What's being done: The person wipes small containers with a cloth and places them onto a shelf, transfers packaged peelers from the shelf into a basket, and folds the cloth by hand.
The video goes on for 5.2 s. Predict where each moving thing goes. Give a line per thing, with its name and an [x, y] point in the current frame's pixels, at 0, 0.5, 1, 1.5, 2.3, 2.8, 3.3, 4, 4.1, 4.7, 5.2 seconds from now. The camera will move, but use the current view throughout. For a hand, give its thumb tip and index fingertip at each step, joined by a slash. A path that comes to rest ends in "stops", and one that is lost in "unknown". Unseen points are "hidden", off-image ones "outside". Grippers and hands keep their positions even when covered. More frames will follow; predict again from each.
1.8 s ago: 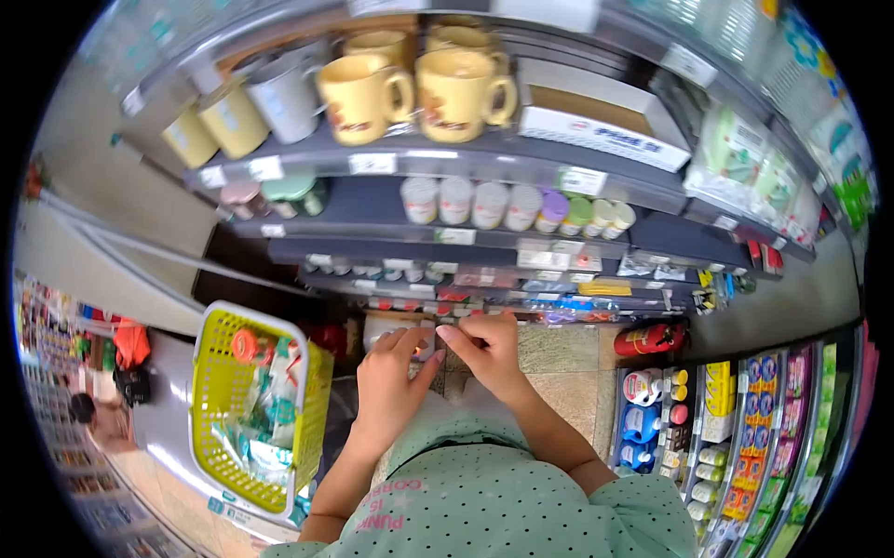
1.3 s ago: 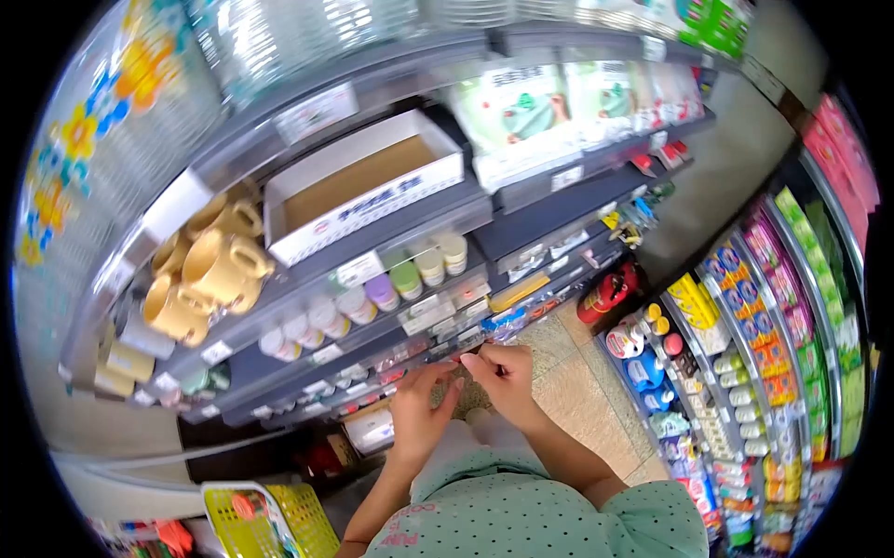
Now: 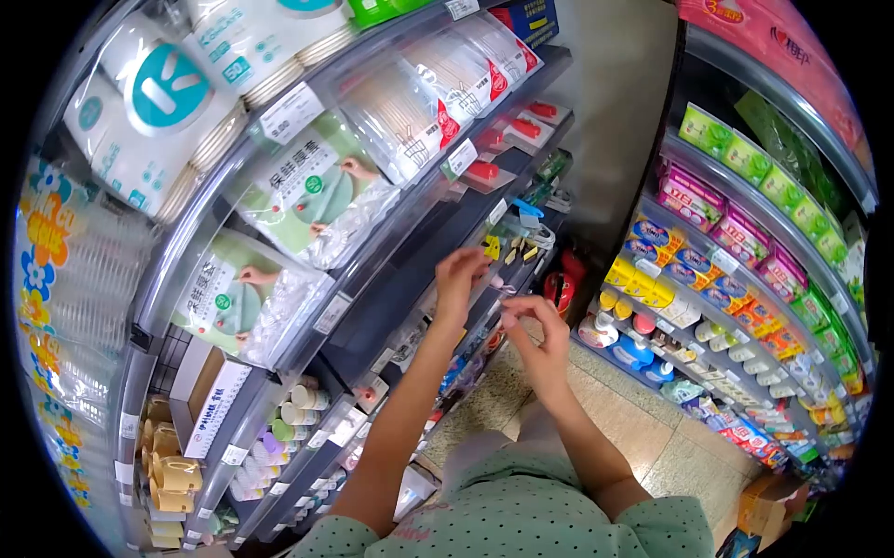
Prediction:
packaged red peeler: [482, 173] [482, 173] [482, 170] [485, 187] [542, 263] [457, 326] [350, 486] outside outside outside outside
left hand: [480, 255]/[483, 251] [484, 196]/[480, 193] [486, 189]/[479, 188] [478, 229]/[476, 224] [517, 347]/[518, 339] [449, 444]/[447, 436] outside outside outside outside outside
right hand: [505, 319]/[507, 305] [551, 292]/[554, 278] [559, 283]/[561, 274] [564, 270]/[557, 266] [589, 320]/[587, 306] [524, 394]/[521, 378] [427, 534]/[414, 521] outside outside outside outside

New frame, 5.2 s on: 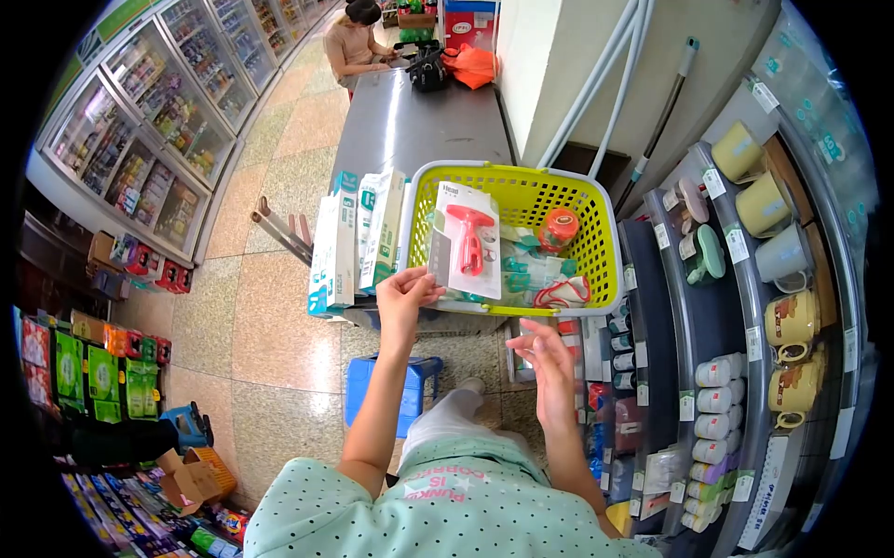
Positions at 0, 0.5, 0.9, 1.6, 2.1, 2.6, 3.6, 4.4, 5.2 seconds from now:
packaged red peeler: [468, 239] [523, 261] stops
left hand: [430, 275]/[430, 269] [413, 278]/[409, 264] [471, 280]/[469, 264] [640, 490]/[657, 483] outside outside outside outside outside
right hand: [538, 339]/[522, 323] [526, 326]/[511, 312] [555, 336]/[542, 318] [666, 523]/[670, 502] outside outside outside outside outside

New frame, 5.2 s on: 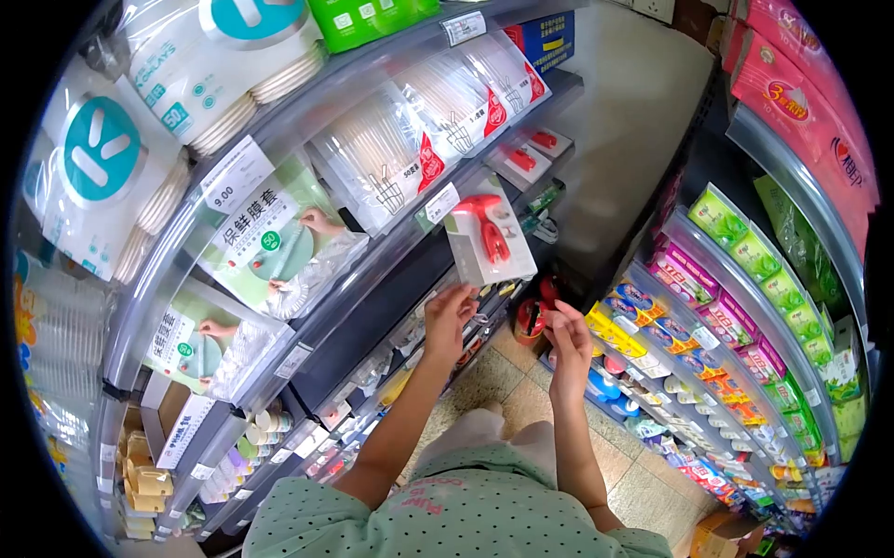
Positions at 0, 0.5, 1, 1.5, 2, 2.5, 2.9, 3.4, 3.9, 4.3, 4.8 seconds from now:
packaged red peeler: [485, 227] [511, 302] [451, 412] [347, 546] outside outside stops
left hand: [466, 286]/[470, 284] [502, 394]/[511, 390] [483, 515]/[485, 505] outside outside outside outside outside outside outside outside
right hand: [560, 318]/[557, 305] [575, 357]/[568, 345] [539, 458]/[526, 440] outside outside outside outside outside outside outside outside

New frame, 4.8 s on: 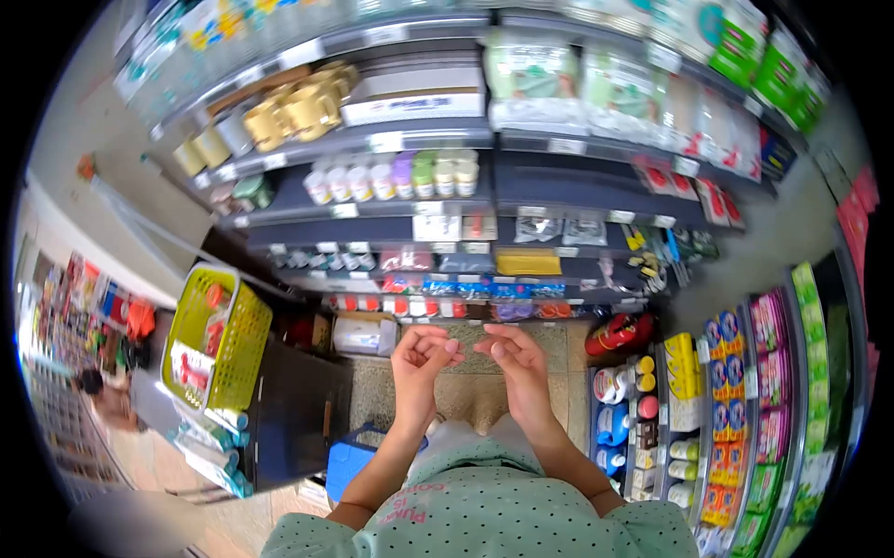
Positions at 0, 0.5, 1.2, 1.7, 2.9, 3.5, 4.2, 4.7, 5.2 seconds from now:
packaged red peeler: [654, 176] [654, 176] [654, 176] [660, 183] [677, 194] [680, 254] [597, 240] [410, 281] [270, 332]
left hand: [451, 342]/[444, 333] [621, 334]/[620, 328] [665, 261]/[665, 256] [638, 241]/[640, 233] [640, 242]/[640, 236] [679, 286]/[675, 275] [625, 302]/[605, 271] [433, 352]/[397, 328] [275, 403]/[255, 387]
right hand: [493, 348]/[486, 328] [657, 347]/[652, 330] [678, 267]/[679, 263] [665, 193]/[676, 191] [687, 199]/[693, 197] [695, 285]/[707, 280] [639, 282]/[652, 265] [469, 315]/[469, 296] [314, 374]/[310, 355]

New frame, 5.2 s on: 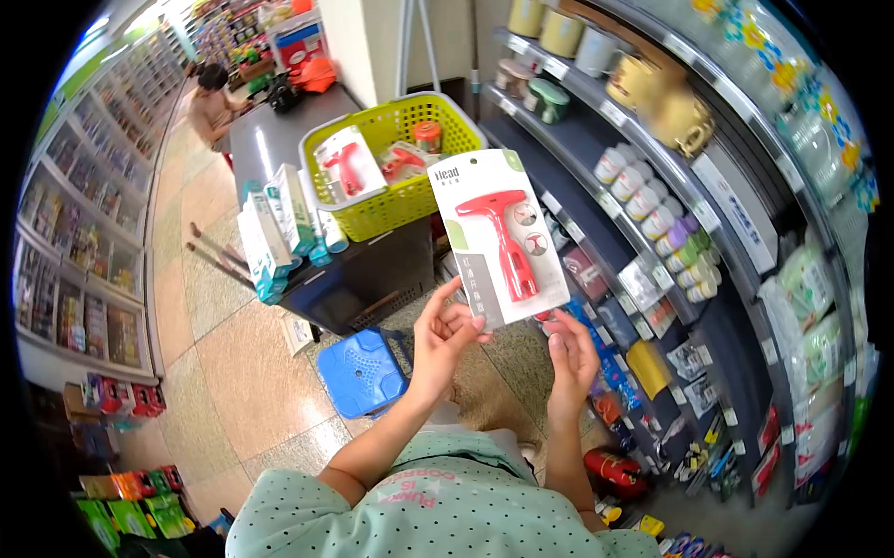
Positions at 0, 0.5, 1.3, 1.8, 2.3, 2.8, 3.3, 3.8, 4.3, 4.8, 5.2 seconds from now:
packaged red peeler: [501, 237] [376, 176] [378, 159] [413, 154] stops
left hand: [482, 320]/[464, 279] [355, 217]/[348, 205] [338, 200]/[326, 192] [382, 214]/[375, 196] [563, 308]/[570, 297] [662, 393]/[667, 387] [699, 480]/[705, 479] [727, 504]/[731, 500] [762, 467]/[759, 465] [762, 461]/[757, 463] [757, 469]/[756, 468]
right hand: [551, 338]/[557, 316] [467, 316]/[470, 296] [455, 321]/[457, 303] [473, 330]/[476, 309] [591, 389]/[598, 373] [679, 442]/[683, 430] [711, 507]/[717, 499] [717, 538]/[722, 534] [740, 519]/[744, 519] [748, 509]/[751, 510] [752, 502]/[754, 503]

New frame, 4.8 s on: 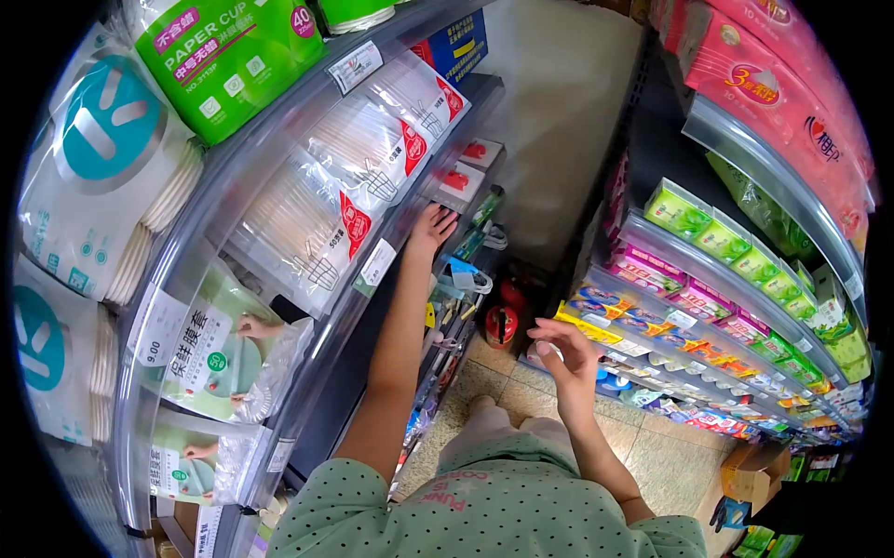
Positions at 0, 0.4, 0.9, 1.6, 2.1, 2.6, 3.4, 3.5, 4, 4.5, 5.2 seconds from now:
packaged red peeler: [455, 181] [457, 179] [457, 179] [473, 253] [532, 363] [528, 471] outside outside hidden hidden hidden
left hand: [435, 203]/[439, 203] [449, 199]/[448, 199] [450, 196]/[449, 197] [464, 303]/[460, 302] [519, 427]/[513, 423] [524, 524]/[521, 520] outside outside unknown
right hand: [537, 348]/[538, 326] [522, 342]/[523, 321] [530, 336]/[530, 315] [546, 337]/[548, 314] [607, 375]/[592, 357] [599, 458]/[585, 440] outside outside outside outside outside

